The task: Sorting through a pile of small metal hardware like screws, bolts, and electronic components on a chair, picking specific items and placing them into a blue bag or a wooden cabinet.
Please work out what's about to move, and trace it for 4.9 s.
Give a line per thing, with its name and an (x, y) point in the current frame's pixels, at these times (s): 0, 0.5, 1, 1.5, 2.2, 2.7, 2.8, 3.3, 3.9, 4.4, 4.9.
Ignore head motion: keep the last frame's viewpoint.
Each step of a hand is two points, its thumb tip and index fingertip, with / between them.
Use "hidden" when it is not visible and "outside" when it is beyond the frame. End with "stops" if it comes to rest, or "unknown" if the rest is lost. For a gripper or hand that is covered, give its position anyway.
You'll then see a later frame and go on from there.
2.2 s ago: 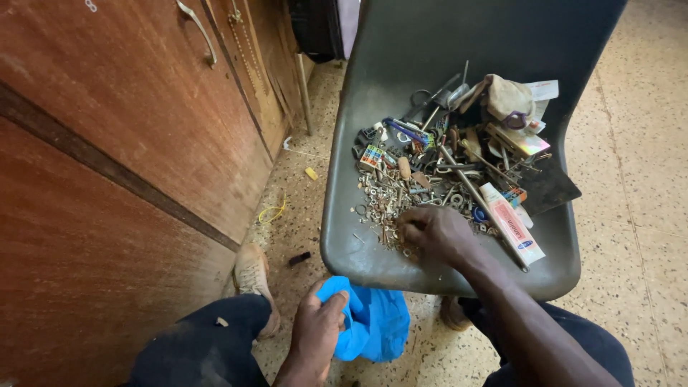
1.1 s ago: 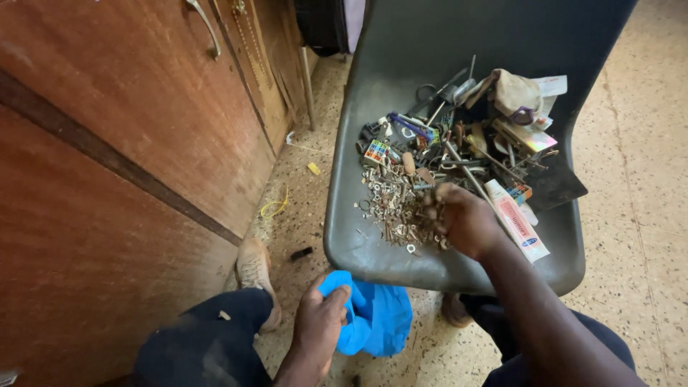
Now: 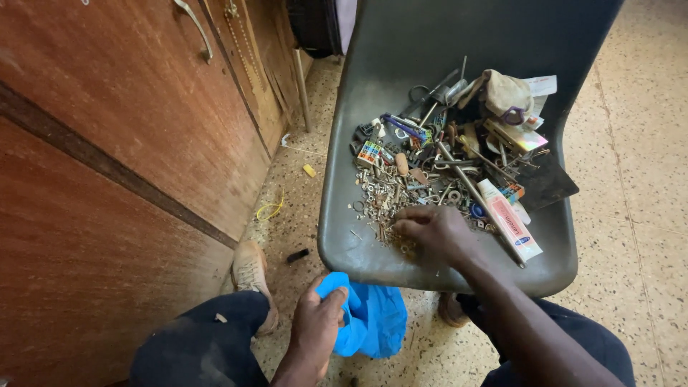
left hand: (342, 286)/(347, 288) (343, 289)/(335, 299) (342, 286)/(333, 280) (359, 307)/(352, 311) (340, 289)/(324, 299) (341, 284)/(338, 281) (340, 286)/(331, 272) (341, 285)/(333, 269) (339, 286)/(336, 274) (340, 287)/(329, 270) (342, 289)/(336, 298)
right hand: (398, 228)/(395, 220) (390, 224)/(380, 215) (436, 204)/(419, 205) (348, 323)/(347, 327) (443, 246)/(440, 246) (473, 220)/(476, 208) (481, 215)/(481, 206) (505, 206)/(500, 193) (455, 223)/(454, 226) (457, 228)/(448, 223) (481, 196)/(473, 191)

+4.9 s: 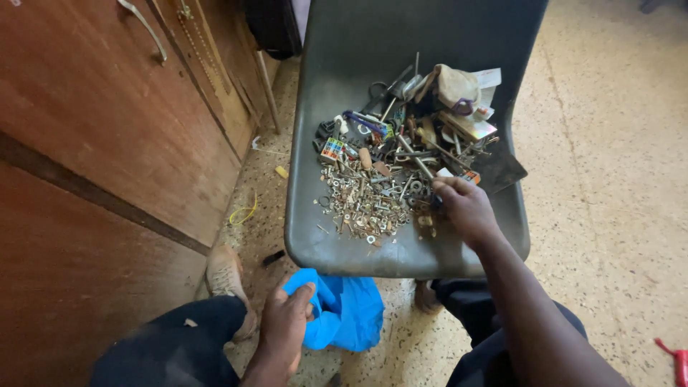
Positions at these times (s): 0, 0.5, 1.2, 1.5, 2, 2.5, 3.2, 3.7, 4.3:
long metal rod: (429, 176) (423, 172) (429, 192) stops
left hand: (310, 283)/(304, 293) (309, 280)/(310, 286) (310, 281)/(304, 292) (308, 281)/(314, 278) (306, 282)/(311, 279) (306, 280)/(307, 272) (308, 279)/(307, 271) (306, 280)/(308, 269) (308, 282)/(293, 297)
right hand: (439, 185)/(432, 181) (436, 174)/(434, 176) (405, 217)/(397, 215) (404, 215)/(394, 218) (380, 207)/(368, 204) (419, 187)/(415, 187) (382, 208)/(378, 208) (416, 184)/(419, 189) (380, 211)/(374, 218)

